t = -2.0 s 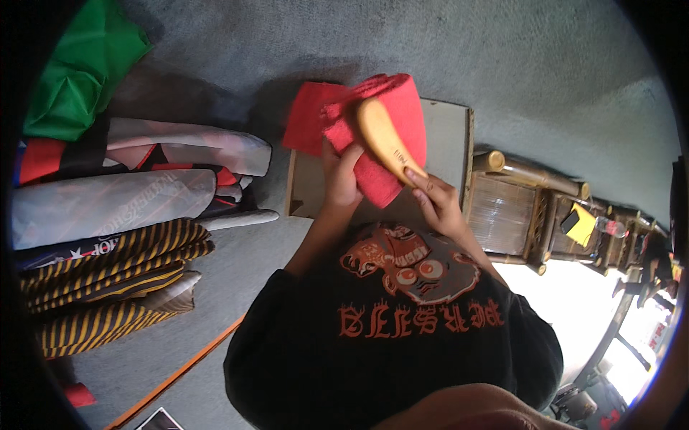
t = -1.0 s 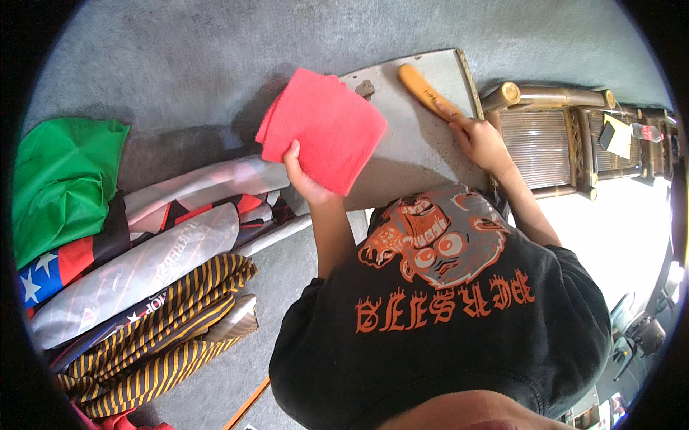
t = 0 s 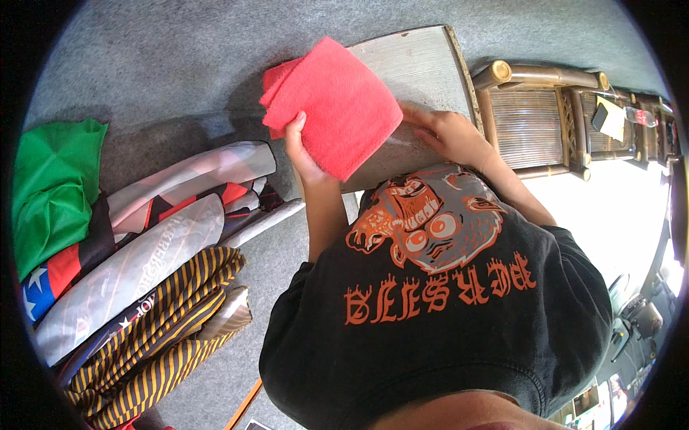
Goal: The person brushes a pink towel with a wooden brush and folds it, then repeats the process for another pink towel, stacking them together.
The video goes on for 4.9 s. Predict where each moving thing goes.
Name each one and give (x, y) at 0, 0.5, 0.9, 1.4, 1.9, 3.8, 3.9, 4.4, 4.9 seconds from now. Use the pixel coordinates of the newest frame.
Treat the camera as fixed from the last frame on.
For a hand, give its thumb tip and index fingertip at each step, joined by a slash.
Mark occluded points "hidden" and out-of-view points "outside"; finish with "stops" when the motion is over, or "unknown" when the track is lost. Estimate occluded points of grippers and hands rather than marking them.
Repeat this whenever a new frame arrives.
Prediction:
wooden brush: (415, 116) (416, 95) (349, 82) stops
folded pink towels: (336, 110) (355, 111) (373, 104) (377, 107) (400, 101) (390, 95) stops
left hand: (299, 114)/(301, 94) (328, 111)/(324, 89) (330, 108)/(348, 83) (352, 113)/(347, 93) (355, 121)/(348, 95) (361, 114)/(340, 100) (358, 114)/(337, 100) (379, 116)/(348, 96) (372, 119)/(327, 100)
right hand: (421, 132)/(405, 106) (420, 105)/(420, 64) (389, 166)/(367, 114) (411, 121)/(393, 93) (469, 70)/(435, 59) (428, 102)/(434, 67) (429, 101)/(435, 67) (418, 117)/(417, 83) (439, 100)/(438, 70)

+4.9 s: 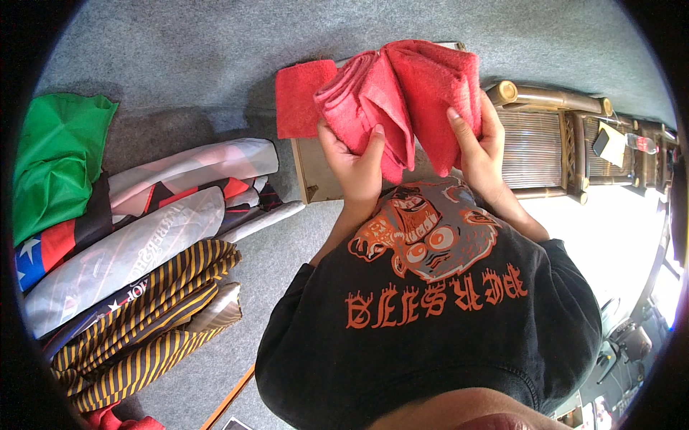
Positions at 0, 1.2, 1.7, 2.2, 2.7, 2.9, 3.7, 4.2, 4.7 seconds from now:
folded pink towels: (401, 107) (437, 124) (418, 137) (425, 147) (430, 145) (436, 134) hidden hidden hidden
folded pink towels: (301, 99) (301, 99) (301, 99) (301, 99) (301, 99) (301, 99) (308, 97) (307, 108) (365, 115)
left hand: (381, 127)/(339, 105) (323, 131)/(352, 93) (368, 159)/(396, 113) (413, 170)/(387, 116) (415, 161)/(389, 115) (406, 168)/(385, 100) (338, 104)/(311, 76) (283, 122)/(283, 106) (367, 151)/(354, 103)
right hand: (448, 114)/(449, 85) (484, 119)/(458, 85) (454, 132)/(448, 82) (437, 168)/(445, 106) (443, 159)/(450, 107) (455, 144)/(459, 98) unknown

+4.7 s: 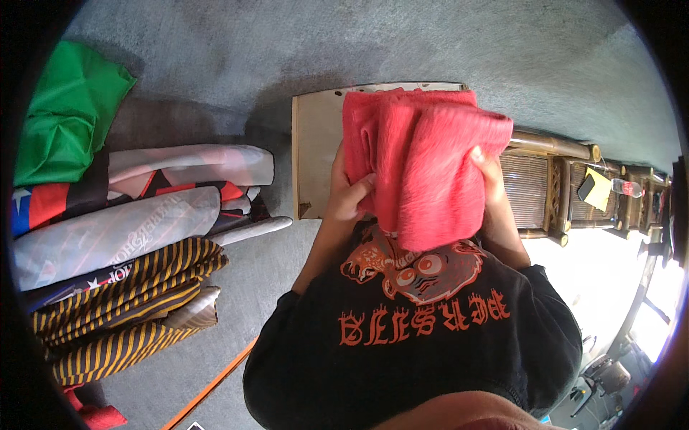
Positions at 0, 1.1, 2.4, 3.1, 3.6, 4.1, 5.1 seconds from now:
folded pink towels: hidden (426, 178) (465, 164) (425, 173) (431, 171) (459, 153) (469, 196)
folded pink towels: (371, 140) (369, 138) (387, 167) hidden hidden (395, 156) (386, 200)

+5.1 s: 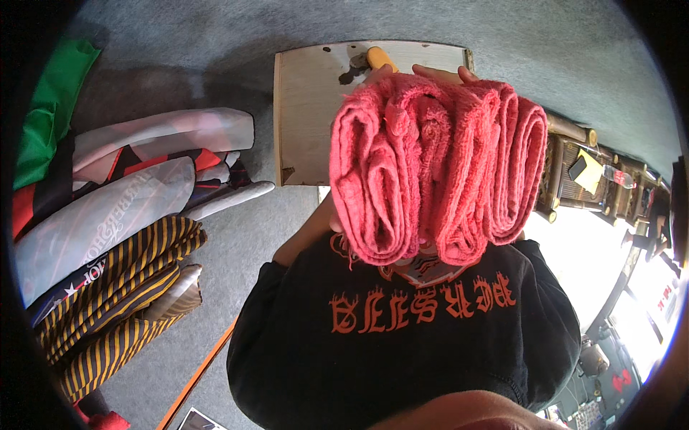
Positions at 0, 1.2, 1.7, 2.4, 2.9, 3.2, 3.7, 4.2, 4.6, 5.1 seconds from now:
folded pink towels: (474, 170) (424, 101) (459, 99) (448, 95) (415, 99) (420, 101) (421, 98) (473, 89) (420, 90) (434, 92)
folded pink towels: (382, 170) (369, 124) (383, 124) (378, 127) (358, 125) (363, 127) (363, 118) (354, 111) (358, 104) (361, 107)
left hand: (326, 126)/(366, 90) (379, 141)/(387, 104) (344, 117)/(378, 90) (340, 130)/(378, 93) (373, 144)/(389, 103) (378, 143)/(392, 110) (389, 147)/(402, 126) (337, 126)/(349, 91) (387, 126)/(393, 101) (371, 118)/(384, 95)
right hand: (438, 114)/(444, 71) (427, 141)/(455, 78) (475, 112)/(482, 77) (458, 125)/(478, 78) (408, 157)/(450, 79) (415, 151)/(453, 79) (419, 139)/(453, 81) (493, 99)/(503, 74) (408, 143)/(453, 80) (430, 122)/(464, 79)

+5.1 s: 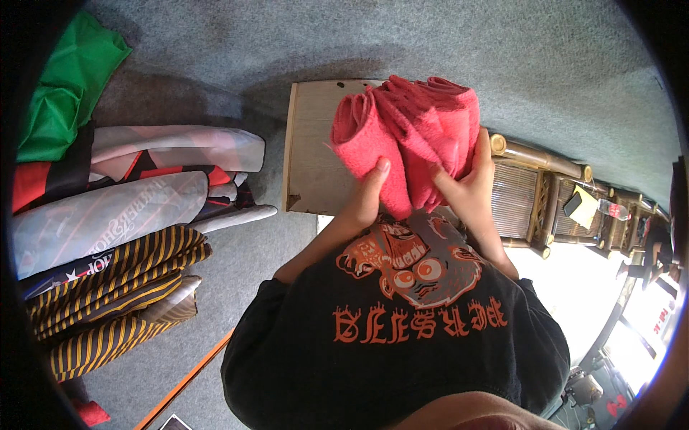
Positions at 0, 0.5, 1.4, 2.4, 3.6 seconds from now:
folded pink towels: (436, 134) (462, 133) (407, 155) (412, 213) (333, 156)
folded pink towels: (369, 145) (353, 146) hidden hidden hidden
left hand: (378, 156)/(390, 135) (314, 139)/(348, 112) unknown
right hand: (430, 162)/(464, 123) (484, 138)/(491, 117) (486, 222)/(468, 166) (442, 240)/(462, 134) (352, 168)/(364, 142)

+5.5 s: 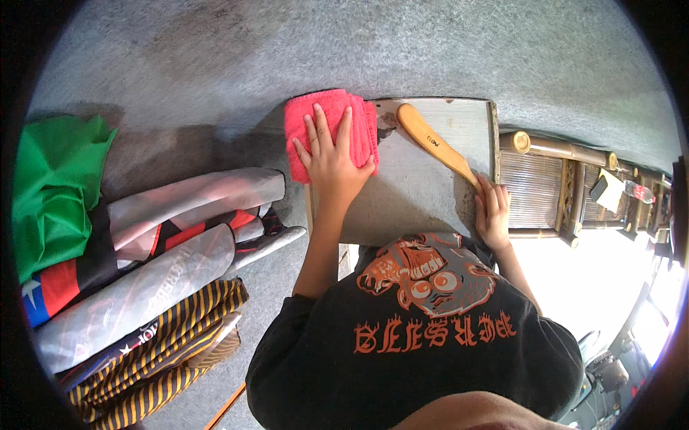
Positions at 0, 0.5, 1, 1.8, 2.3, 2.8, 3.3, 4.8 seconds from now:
folded pink towels: (331, 134) (329, 151) stops
unfolded pink towel: hidden outside outside outside outside outside outside (133, 365)
left hand: (371, 158)/(349, 109) (366, 156)/(332, 121) (406, 209)/(412, 188) (406, 243)/(389, 202) (408, 241)/(391, 200) (373, 267)/(360, 241) outside (296, 367)/(282, 367)
right hand: (480, 198)/(481, 176) (481, 191)/(482, 171) (478, 191)/(481, 174) (474, 205)/(476, 190) (469, 191)/(486, 165) (443, 172)/(447, 145) (213, 357)/(197, 353) (237, 412)/(218, 393)

